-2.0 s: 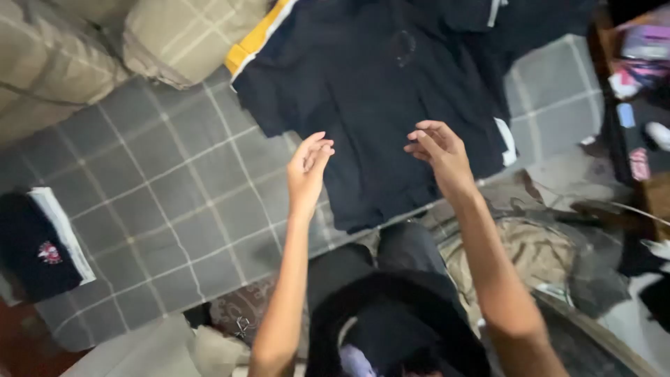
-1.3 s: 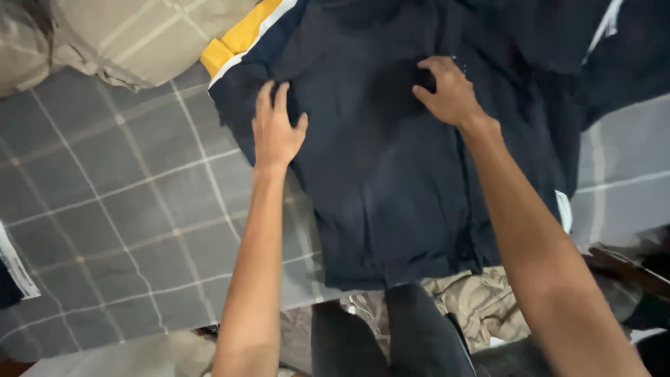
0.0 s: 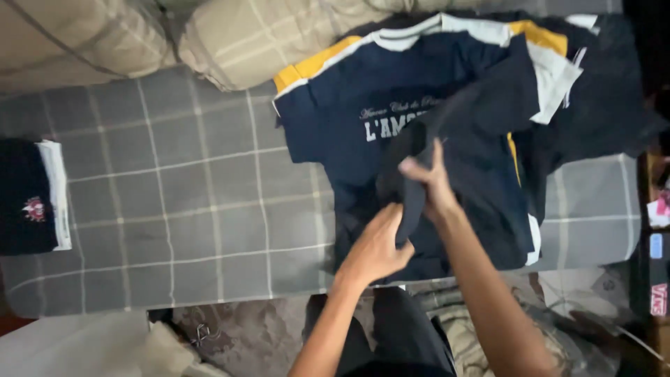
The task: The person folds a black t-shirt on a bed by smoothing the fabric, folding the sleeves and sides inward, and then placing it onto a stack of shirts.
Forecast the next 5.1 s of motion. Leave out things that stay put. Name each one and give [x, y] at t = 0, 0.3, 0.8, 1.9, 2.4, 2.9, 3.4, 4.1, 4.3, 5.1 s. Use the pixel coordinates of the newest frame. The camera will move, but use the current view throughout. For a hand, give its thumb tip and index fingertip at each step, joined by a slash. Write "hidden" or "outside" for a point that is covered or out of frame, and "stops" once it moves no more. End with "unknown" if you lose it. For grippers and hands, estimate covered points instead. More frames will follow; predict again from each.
black t-shirt: [455, 162] [403, 179] [359, 207] [317, 209] [286, 208] [282, 212] [284, 215] [261, 211] [254, 223] [235, 249]
left hand: [407, 238]/[403, 200] [382, 274]/[369, 234] [261, 262]/[242, 224] [212, 237]/[215, 225] [136, 238]/[137, 225] [131, 274]/[116, 260] [117, 264]/[115, 258] [107, 302]/[105, 288] [87, 324]/[84, 307] [69, 368]/[69, 361]
right hand: [406, 169]/[430, 138] [350, 233]/[352, 172] [277, 262]/[261, 241] [198, 239]/[196, 234] [197, 240]/[187, 235] [253, 236]/[245, 231] [270, 240]/[275, 239] [256, 202]/[259, 198] [247, 201]/[251, 199] [206, 225]/[216, 222]

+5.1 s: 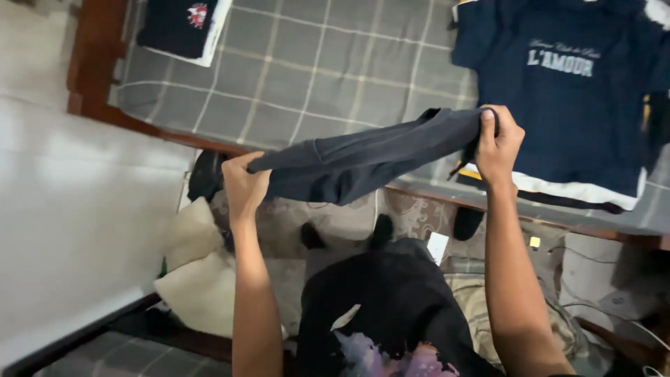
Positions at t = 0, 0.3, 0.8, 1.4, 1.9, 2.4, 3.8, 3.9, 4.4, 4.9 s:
black t-shirt: [366, 157] [325, 144] [283, 134] [259, 142] [251, 116] [258, 120] [262, 115] [263, 115] [255, 128] [240, 115]
left hand: [268, 157]/[264, 152] [217, 154]/[217, 136] [162, 130]/[164, 120] [153, 102]/[149, 96] [136, 101]/[130, 84] [140, 106]/[140, 96] [161, 100]/[162, 76] [162, 97]/[165, 81] [151, 101]/[160, 90] [138, 109]/[147, 88]
right hand: [486, 108]/[482, 112] [441, 101]/[439, 106] [408, 108]/[408, 111] [368, 128]/[373, 136] [363, 101]/[365, 105] [371, 110]/[371, 105] [361, 126]/[363, 97] [363, 124]/[363, 98] [362, 142]/[336, 122] [335, 112]/[329, 89]

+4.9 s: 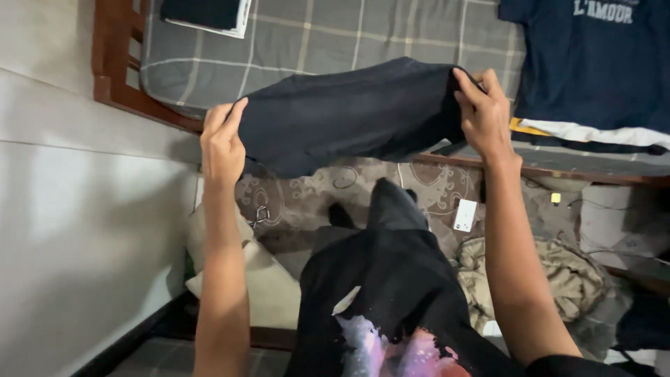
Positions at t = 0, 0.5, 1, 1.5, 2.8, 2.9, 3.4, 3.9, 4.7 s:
black t-shirt: [354, 115] [340, 44] outside outside outside outside outside outside outside
left hand: [235, 126]/[245, 101] [224, 49]/[219, 5] outside outside outside outside outside [276, 39]/[257, 27] [286, 48]/[278, 55]
right hand: [459, 94]/[456, 70] [471, 13]/outside outside outside outside outside outside outside [416, 47]/[421, 46]

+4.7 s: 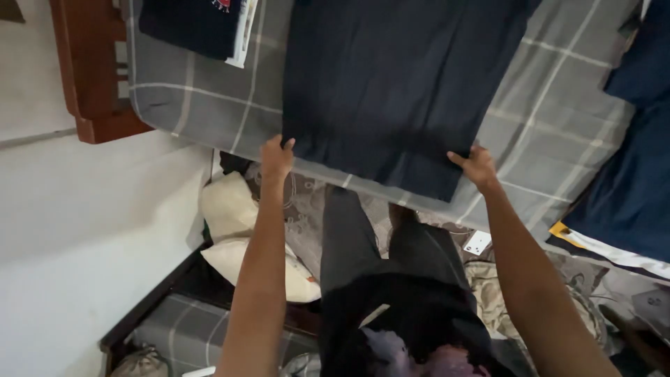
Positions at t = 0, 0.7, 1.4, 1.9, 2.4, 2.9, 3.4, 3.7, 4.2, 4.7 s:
black t-shirt: [398, 63] [398, 68] [433, 75] stops
left hand: [294, 139]/[284, 142] [288, 145]/[273, 152] [320, 185]/[317, 156] [344, 250]/[346, 213] [354, 301]/[354, 261] [398, 363]/[399, 329] outside/[467, 357] [476, 371]/[467, 337] [503, 315]/[481, 279] [525, 300]/[502, 261]
right hand: [447, 153]/[456, 144] [446, 187]/[454, 192] [418, 222]/[439, 217] [392, 258]/[402, 248] [451, 332]/[467, 322] outside outside outside/[571, 373] [593, 339]/[599, 314] [592, 312]/[602, 290]

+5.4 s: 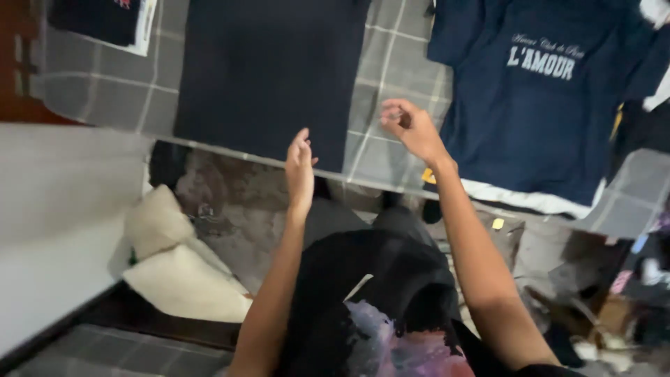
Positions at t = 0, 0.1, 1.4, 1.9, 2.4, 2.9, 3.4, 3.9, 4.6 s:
black t-shirt: [272, 63] [272, 63] [272, 63] [272, 63] [272, 63] [272, 63] outside outside outside
left hand: [303, 142]/[303, 130] [317, 142]/[299, 132] [392, 154]/[385, 150] [376, 59]/[371, 54] outside outside outside outside outside
right hand: [383, 124]/[382, 108] [393, 115]/[391, 99] [474, 36]/[463, 48] outside outside outside outside outside outside

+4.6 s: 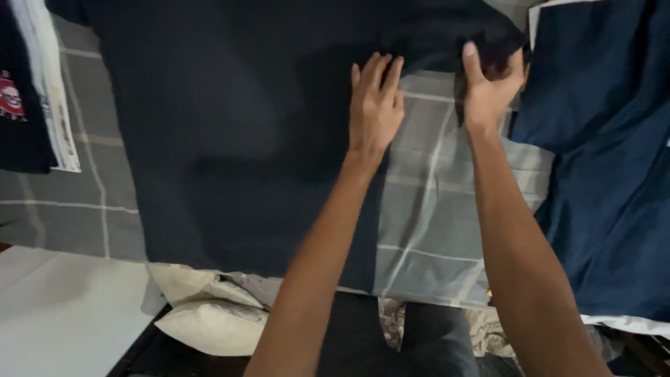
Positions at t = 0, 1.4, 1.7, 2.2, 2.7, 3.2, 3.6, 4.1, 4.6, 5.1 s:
black t-shirt: [249, 105] [263, 101] [261, 106] [253, 108] [244, 112] stops
left hand: [394, 84]/[397, 57] [474, 92]/[461, 92] [480, 87]/[464, 81] [486, 138]/[480, 131] [428, 139]/[394, 84] [330, 94]/[310, 54] [270, 89]/[234, 54] [168, 141]/[131, 129] [209, 140]/[178, 122] [204, 156]/[171, 143]
right hand: [486, 40]/[495, 38] [528, 67]/[514, 93] [523, 70]/[524, 65] [510, 68]/[548, 59] [477, 76]/[501, 61] [408, 34]/outside [299, 44]/outside [278, 26]/outside [203, 110]/[188, 83] [197, 106]/[192, 69]

